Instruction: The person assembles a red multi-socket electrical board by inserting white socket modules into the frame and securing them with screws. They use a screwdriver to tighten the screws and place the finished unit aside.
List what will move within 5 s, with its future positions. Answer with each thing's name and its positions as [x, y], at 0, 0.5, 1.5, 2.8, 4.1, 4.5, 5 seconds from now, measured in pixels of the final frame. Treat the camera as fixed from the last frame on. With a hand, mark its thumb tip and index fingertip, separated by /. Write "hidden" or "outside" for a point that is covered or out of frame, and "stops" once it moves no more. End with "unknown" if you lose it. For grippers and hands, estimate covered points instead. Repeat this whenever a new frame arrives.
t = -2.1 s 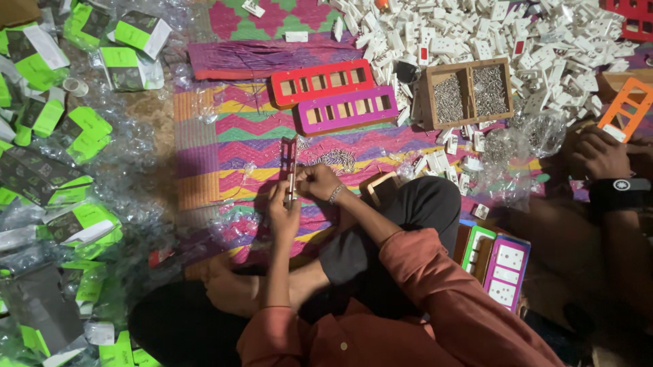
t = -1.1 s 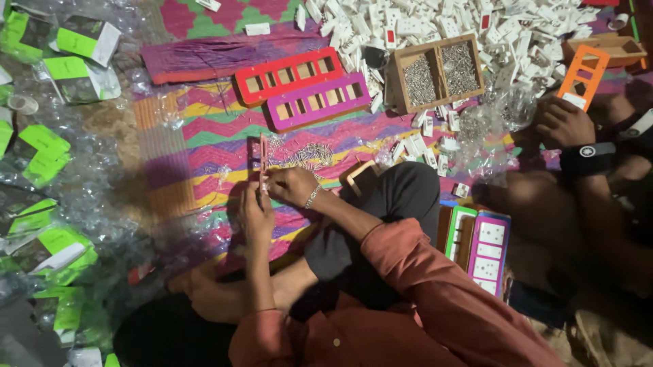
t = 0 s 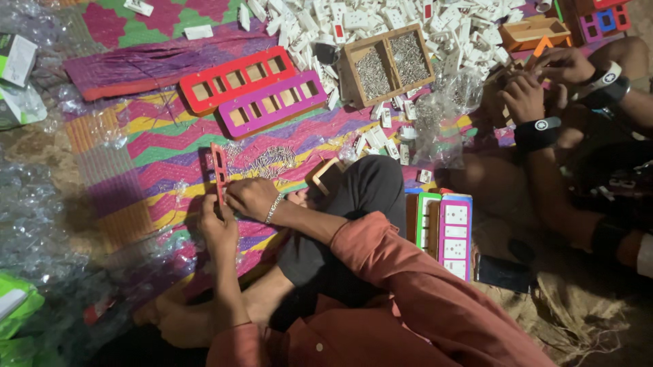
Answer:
narrow red socket frame with white modules: [219, 178] [220, 178] [223, 179] [219, 179] [221, 192] stops
left hand: [223, 204]/[220, 196] [224, 203]/[221, 197] [225, 199]/[221, 194] [223, 204]/[220, 197] [228, 210]/[226, 208] stops
right hand: [226, 198]/[230, 192] [226, 198]/[230, 192] [226, 199]/[224, 184] [227, 196]/[229, 194] [394, 76]/[398, 58] [387, 70]/[393, 65] [399, 50]/[401, 45]

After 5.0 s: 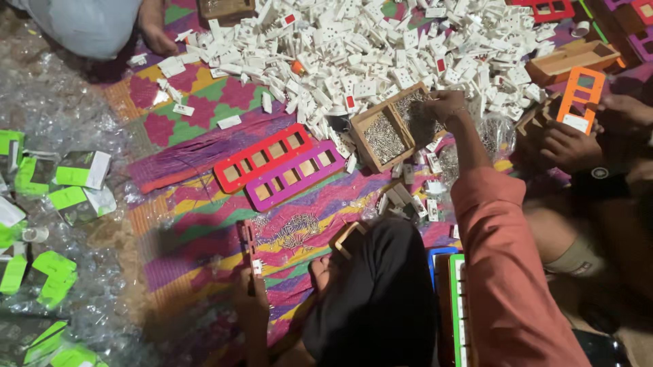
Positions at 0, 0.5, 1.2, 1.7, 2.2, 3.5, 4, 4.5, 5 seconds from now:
narrow red socket frame with white modules: [252, 258] [255, 258] [256, 252] [254, 256] [254, 256] [265, 245] [273, 250] [272, 248] [266, 253]
left hand: [258, 277]/[257, 275] [264, 274]/[261, 270] [266, 270]/[261, 262] [264, 273]/[261, 269] [264, 274]/[260, 269] [272, 265]/[265, 255] [274, 262]/[269, 258] [276, 266]/[268, 258] [269, 270]/[259, 261]
right hand: [418, 102]/[420, 96] [410, 107]/[414, 102] [408, 114]/[411, 110] [406, 115]/[410, 111] [408, 115]/[411, 110] [270, 261]/[271, 253] [350, 139]/[341, 127] [476, 94]/[425, 105] [466, 93]/[427, 104]

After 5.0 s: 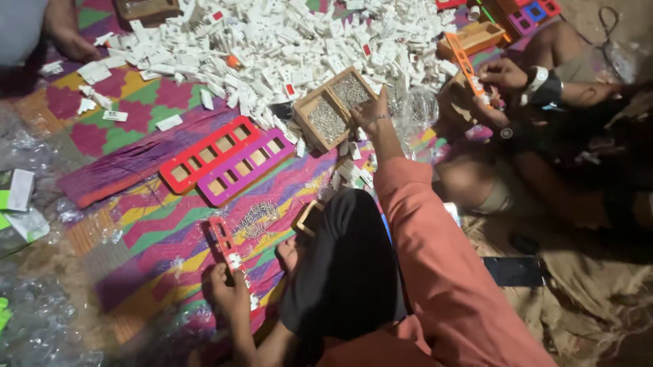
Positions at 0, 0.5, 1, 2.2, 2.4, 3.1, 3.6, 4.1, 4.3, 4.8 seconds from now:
narrow red socket frame with white modules: [230, 255] [228, 254] [231, 249] [233, 242] [232, 241] [234, 241] [238, 234] [242, 241] stops
left hand: [236, 271]/[224, 264] [237, 270]/[225, 265] [239, 266]/[228, 261] [243, 263]/[235, 256] [242, 262]/[235, 256] [243, 262]/[238, 254] [246, 259]/[242, 256] [251, 255]/[245, 251] stops
right hand: [391, 72]/[361, 88] [379, 73]/[359, 87] [311, 104]/[303, 106] [242, 256]/[241, 249] [243, 255]/[240, 248] [247, 254]/[244, 248] [255, 251]/[253, 245] [255, 246]/[251, 242] [257, 250]/[251, 245] [258, 245]/[259, 241]

